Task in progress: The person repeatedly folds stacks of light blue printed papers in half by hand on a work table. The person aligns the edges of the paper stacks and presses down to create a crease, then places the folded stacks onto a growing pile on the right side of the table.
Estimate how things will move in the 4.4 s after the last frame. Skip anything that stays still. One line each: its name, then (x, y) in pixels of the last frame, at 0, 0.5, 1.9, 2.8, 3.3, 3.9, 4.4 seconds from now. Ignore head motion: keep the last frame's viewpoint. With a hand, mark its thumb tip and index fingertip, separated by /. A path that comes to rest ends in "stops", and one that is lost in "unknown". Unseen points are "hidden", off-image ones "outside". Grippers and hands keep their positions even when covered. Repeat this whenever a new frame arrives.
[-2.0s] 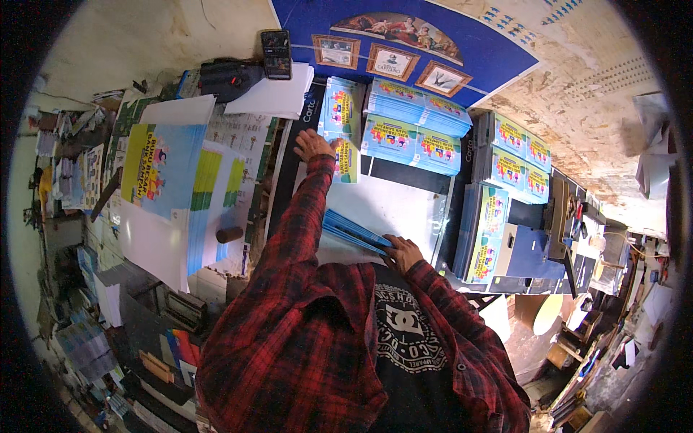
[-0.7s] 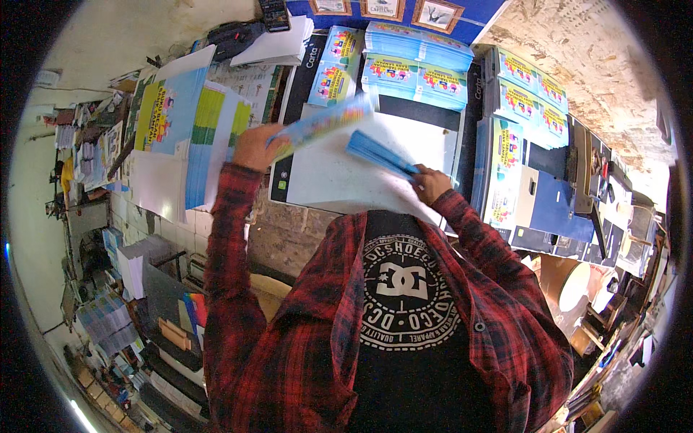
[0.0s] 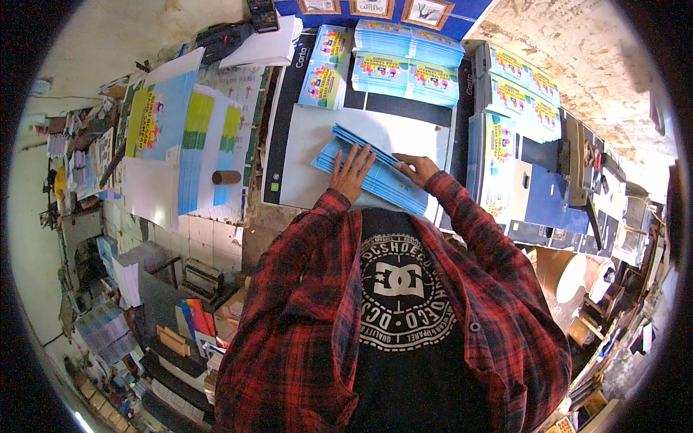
stack of light blue printed booklets: (370, 150) (374, 137) (379, 138) (381, 154) (385, 164) (448, 147) (504, 167)
thin bundle of light blue printed booklets: (370, 179) (373, 174) (378, 162) (377, 156) (379, 167) (438, 145) (499, 167)
left hand: (356, 174)/(374, 153) (358, 167)/(375, 145) (367, 152)/(382, 128) (367, 157)/(367, 141) (345, 167)/(329, 134) (417, 154)/(413, 141) (489, 171)/(476, 165)
right hand: (396, 165)/(394, 152) (401, 158)/(396, 145) (398, 170)/(394, 155) (404, 171)/(408, 158) (416, 181)/(439, 162) (449, 172)/(477, 164) (507, 181)/(513, 183)

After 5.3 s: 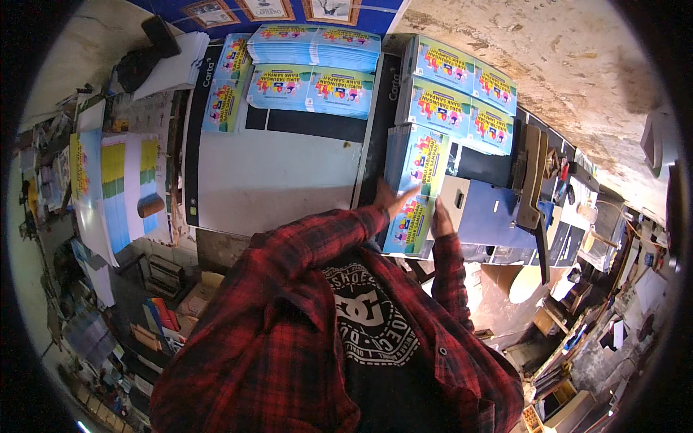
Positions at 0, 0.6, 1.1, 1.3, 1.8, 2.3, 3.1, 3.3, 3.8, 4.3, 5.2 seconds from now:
bundle of light blue printed booklets: (226, 83) (226, 83) (226, 83) (226, 83) (237, 80) (235, 99) (262, 206) (257, 194) (280, 213) (276, 212) (271, 210)
stack of light blue printed booklets: (311, 90) (311, 90) (311, 90) (311, 90) (311, 90) (313, 91) (255, 172) (252, 183) (279, 209) (272, 207) (266, 195)
left hand: (419, 193)/(401, 180) (418, 216)/(407, 206) (419, 170)/(399, 155) (342, 187)/(331, 161) (242, 80)/(219, 85) (238, 93)/(236, 94) (259, 195)/(263, 178) (256, 181)/(264, 163) (255, 219)/(252, 189) (246, 211)/(231, 184) (259, 215)/(262, 182)
right hand: (434, 202)/(425, 196) (436, 204)/(431, 199) (447, 157)/(457, 149) (470, 158)/(479, 153) (310, 117)/(314, 114) (315, 90)/(313, 92) (273, 180)/(282, 158) (268, 207)/(278, 165) (329, 224)/(329, 195) (324, 224)/(349, 190) (291, 191)/(308, 183)

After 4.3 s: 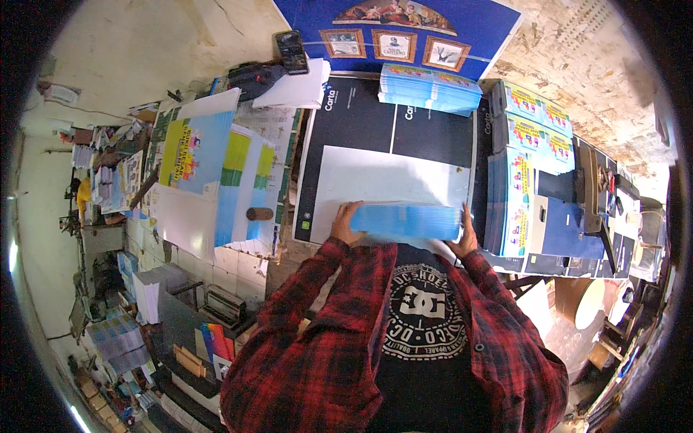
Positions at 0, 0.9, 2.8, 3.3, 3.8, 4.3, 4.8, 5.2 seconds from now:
bundle of light blue printed booklets: (405, 222) (401, 221) (401, 222) (400, 222) (400, 224) (400, 227) (357, 222) (382, 223)
stack of light blue printed booklets: (405, 215) (400, 203) (394, 182) (393, 182) (393, 187) (410, 172) (466, 199) (465, 201)
left hand: (365, 225)/(357, 197) (379, 229)/(393, 195) (380, 217)/(389, 196) (380, 217)/(389, 198) (381, 215)/(385, 203) (378, 218)/(388, 210) (337, 235)/(336, 221) (360, 224)/(366, 209)
right hand: (441, 238)/(465, 205) (417, 205)/(427, 201) (417, 205)/(414, 194) (418, 203)/(415, 193) (415, 207)/(411, 176) (430, 190)/(431, 182) (471, 200)/(480, 198) (456, 192)/(469, 175)

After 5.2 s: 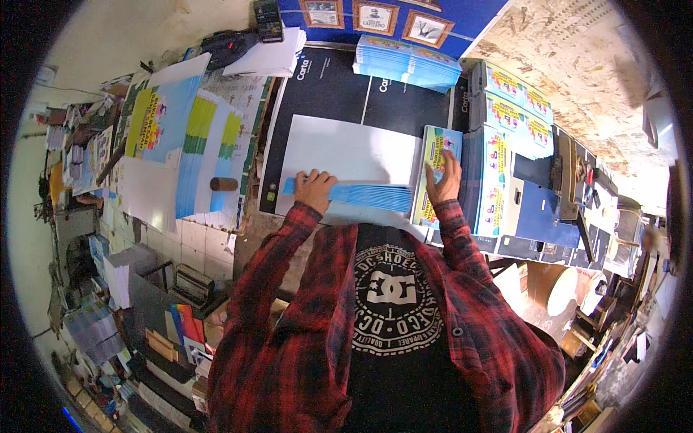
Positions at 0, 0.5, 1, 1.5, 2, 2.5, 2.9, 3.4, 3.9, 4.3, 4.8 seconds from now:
small bundle of light blue printed booklets: hidden hidden hidden (345, 164) (345, 162) (344, 162) (346, 165) (345, 166) (345, 168) (346, 167) (362, 149)
left hand: (327, 197)/(334, 181) (332, 195)/(342, 169) (328, 196)/(340, 169) (331, 197)/(340, 169) (334, 198)/(340, 171) (330, 197)/(340, 168) (330, 198)/(340, 168) (331, 199)/(340, 168) (335, 199)/(338, 168) (333, 200)/(340, 168) (333, 205)/(336, 193)
right hand: (429, 166)/(444, 149) (378, 179)/(374, 173) (379, 176)/(372, 167) (376, 185)/(371, 176) (377, 182)/(370, 173) (371, 190)/(363, 179) (372, 185)/(366, 178) (370, 187)/(367, 177) (368, 197)/(368, 176) (370, 191)/(366, 172) (380, 159)/(386, 144)

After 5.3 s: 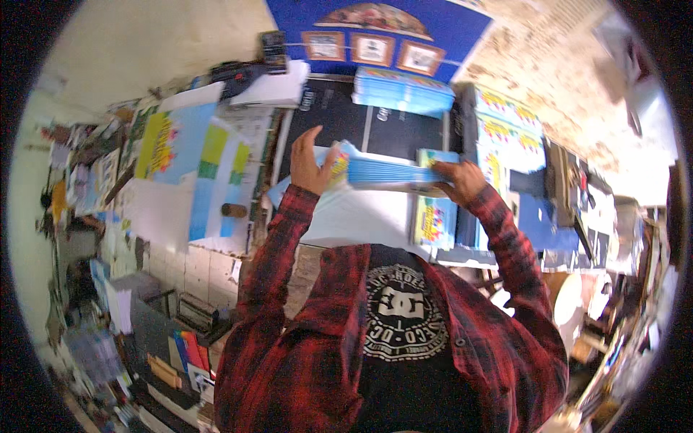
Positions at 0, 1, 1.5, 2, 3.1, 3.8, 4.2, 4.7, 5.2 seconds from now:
bundle of light blue printed booklets: (306, 176) (306, 176) (306, 176) (331, 190) (330, 219) (334, 199) (338, 200) (338, 195) (338, 213)
small bundle of light blue printed booklets: (398, 173) (429, 195) (439, 193) (442, 181) stops
bundle of light blue printed booklets: (404, 89) (404, 89) (404, 89) (404, 89) (396, 83) (333, 188) (335, 197) (335, 192) (336, 208)
left hand: (341, 149)/(320, 127) (428, 206)/(412, 200) (389, 184)/(374, 168) (329, 218)/(308, 185) (316, 220)/(320, 215) (335, 215)/(318, 181) (333, 210)/(325, 192) (313, 217)/(283, 198) (306, 223)/(299, 192)
right hand: (436, 186)/(434, 168) (434, 224)/(447, 219) (438, 226)/(456, 206) (401, 115)/(400, 114) (386, 88)/(397, 89) (334, 199)/(331, 184) (369, 200)/(364, 181) (373, 201)/(386, 158) (382, 232)/(382, 202)

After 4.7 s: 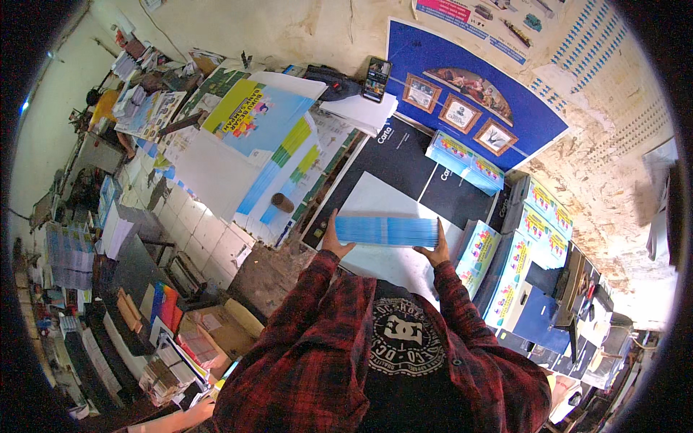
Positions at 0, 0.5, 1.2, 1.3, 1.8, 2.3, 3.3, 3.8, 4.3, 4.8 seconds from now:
bundle of light blue printed booklets: (387, 231) (379, 246) stops
bundle of light blue printed booklets: (387, 226) (381, 241) (381, 224) (380, 223) stops
left hand: (355, 240)/(338, 210) (345, 242)/(354, 212) (352, 250)/(373, 224) stops
right hand: (413, 249)/(439, 217) (408, 279)/(420, 253) (396, 237)/(396, 230) (397, 236)/(396, 227) (396, 238)/(393, 234) (395, 240)/(395, 232) (395, 239)/(391, 231) (391, 246)/(393, 229) stops

